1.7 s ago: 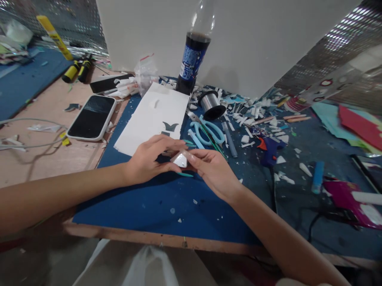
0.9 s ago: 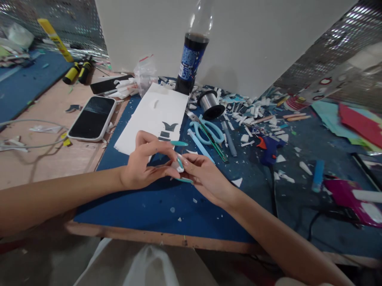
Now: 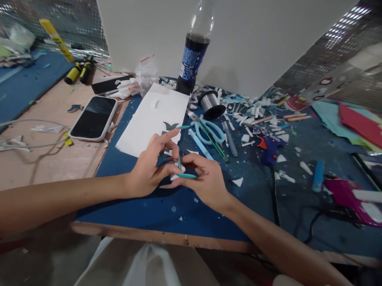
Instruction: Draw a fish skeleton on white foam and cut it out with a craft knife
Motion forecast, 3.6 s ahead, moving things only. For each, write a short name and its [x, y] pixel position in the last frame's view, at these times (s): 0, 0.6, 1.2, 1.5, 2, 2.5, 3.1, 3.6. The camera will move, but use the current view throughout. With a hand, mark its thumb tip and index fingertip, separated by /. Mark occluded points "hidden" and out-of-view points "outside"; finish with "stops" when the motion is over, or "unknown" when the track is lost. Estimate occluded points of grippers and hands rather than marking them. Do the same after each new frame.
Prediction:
small teal and white triangular foam fish head: [181, 168] [190, 160] [189, 158] [189, 159] [187, 164] [189, 164] [187, 167] [190, 158]
left hand: [182, 170]/[180, 129] [167, 139]/[167, 124] [182, 151]/[191, 146] [181, 161]/[199, 155] [181, 165]/[189, 169] [181, 166]/[196, 158] [180, 167]/[186, 167] [177, 151]/[188, 143]
right hand: [170, 184]/[176, 168] [184, 170]/[182, 152] [185, 167]/[182, 160] [185, 168]/[184, 161] [182, 176]/[183, 164] [185, 174]/[184, 160] [183, 173]/[185, 167] [188, 166]/[189, 151]

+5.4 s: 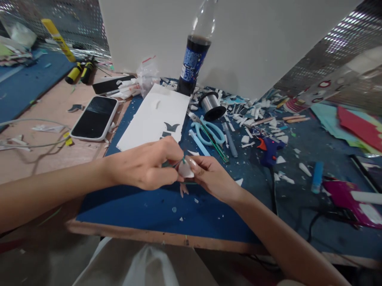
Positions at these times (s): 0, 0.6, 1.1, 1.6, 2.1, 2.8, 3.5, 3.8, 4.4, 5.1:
small teal and white triangular foam fish head: [186, 168] [186, 163] [181, 149] [185, 142] [194, 135] [193, 136] [191, 146] [191, 147] [195, 144] [193, 136]
left hand: [181, 163]/[161, 173] [187, 177]/[179, 150] [180, 141]/[173, 142] [184, 137]/[177, 139] [191, 162]/[178, 164] [191, 140]/[184, 126] [192, 142]/[181, 128] [192, 141]/[186, 125] [193, 155]/[195, 137] [193, 153]/[193, 99]
right hand: [191, 164]/[182, 175] [190, 155]/[182, 166] [180, 135]/[182, 154] [186, 127]/[184, 144] [195, 122]/[191, 139] [197, 125]/[186, 138] [198, 128]/[183, 147] [198, 130]/[184, 148] [203, 129]/[187, 142] [209, 130]/[187, 131]

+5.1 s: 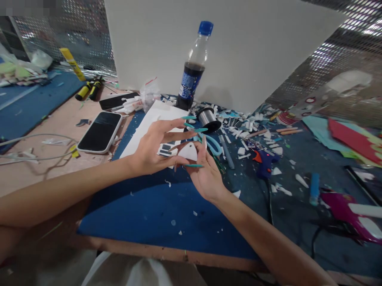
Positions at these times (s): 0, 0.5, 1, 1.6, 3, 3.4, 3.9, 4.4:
small teal and white triangular foam fish head: [189, 152] [187, 153] [184, 153] [182, 146] [176, 147] [182, 145] [174, 156] hidden
green craft knife: [217, 159] [217, 159] [217, 159] hidden hidden hidden hidden [209, 153]
left hand: [189, 167]/[188, 122] [188, 167]/[190, 134] [189, 165]/[192, 139] [190, 159]/[190, 135] [188, 157]/[195, 128] [184, 157]/[197, 133] [183, 174]/[180, 143] [167, 188]/[167, 170]
right hand: [203, 146]/[184, 146] [199, 149]/[181, 142] [196, 146]/[181, 146] [193, 144]/[185, 137] [183, 153]/[179, 140] [189, 145]/[190, 135] [202, 139]/[203, 130] [216, 147]/[212, 141]

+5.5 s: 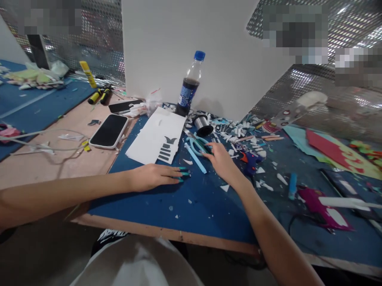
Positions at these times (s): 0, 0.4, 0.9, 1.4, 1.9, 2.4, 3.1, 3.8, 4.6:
green craft knife: [202, 145] [201, 145] [204, 144] [200, 150] [176, 155] [172, 154] [171, 153] [174, 155] [178, 158]
white foam sheet with fish skeleton cutouts: [158, 137] [161, 136] [162, 129] [162, 141] stops
left hand: [169, 182]/[180, 182] [155, 164]/[152, 134] [152, 160]/[147, 125] [146, 160]/[153, 131] [158, 171]/[159, 135] [158, 171]/[159, 135] [158, 171]/[157, 136] [159, 170]/[155, 135] unknown
right hand: [207, 151]/[205, 146] [201, 152]/[196, 157] [203, 150]/[197, 155] [199, 156]/[197, 142] [184, 165]/[175, 152] [183, 163]/[173, 151] [180, 159]/[169, 149] [187, 163]/[174, 152] [194, 168]/[177, 155]

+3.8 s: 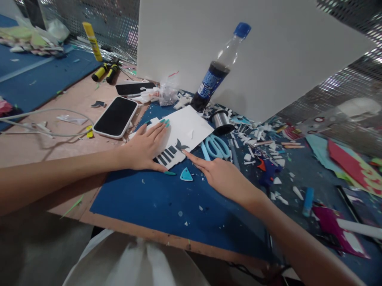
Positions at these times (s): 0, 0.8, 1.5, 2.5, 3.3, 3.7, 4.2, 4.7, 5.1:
green craft knife: [187, 154] [191, 158] [203, 158] [186, 150] [184, 150] [183, 149] [182, 149] [189, 156] [199, 165]
right hand: [202, 166]/[187, 151] [208, 172]/[190, 155] [216, 174]/[202, 156] [197, 162]/[184, 147] [197, 159]/[184, 147] [195, 158]/[180, 145] [195, 159]/[181, 147] [202, 166]/[190, 152] [214, 178]/[199, 162]

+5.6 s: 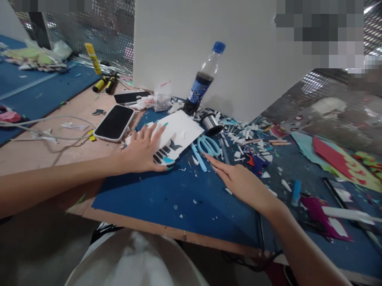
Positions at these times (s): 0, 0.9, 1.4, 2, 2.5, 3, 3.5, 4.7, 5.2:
small teal and white triangular foam fish head: [167, 160] [160, 167] stops
green craft knife: [209, 159] [184, 155] [184, 155] [183, 155] [181, 154] [181, 153] [181, 154] [187, 162] [188, 165]
white foam sheet with fish skeleton cutouts: [168, 137] [169, 143] stops
left hand: [169, 168]/[164, 125] [162, 181]/[165, 140] stops
right hand: [216, 170]/[208, 155] [194, 168]/[184, 149] [194, 167]/[183, 150] [194, 167]/[183, 151] [192, 165]/[181, 150] [191, 163]/[180, 149] [194, 165]/[181, 151] [206, 182]/[189, 161] [208, 188]/[190, 165]

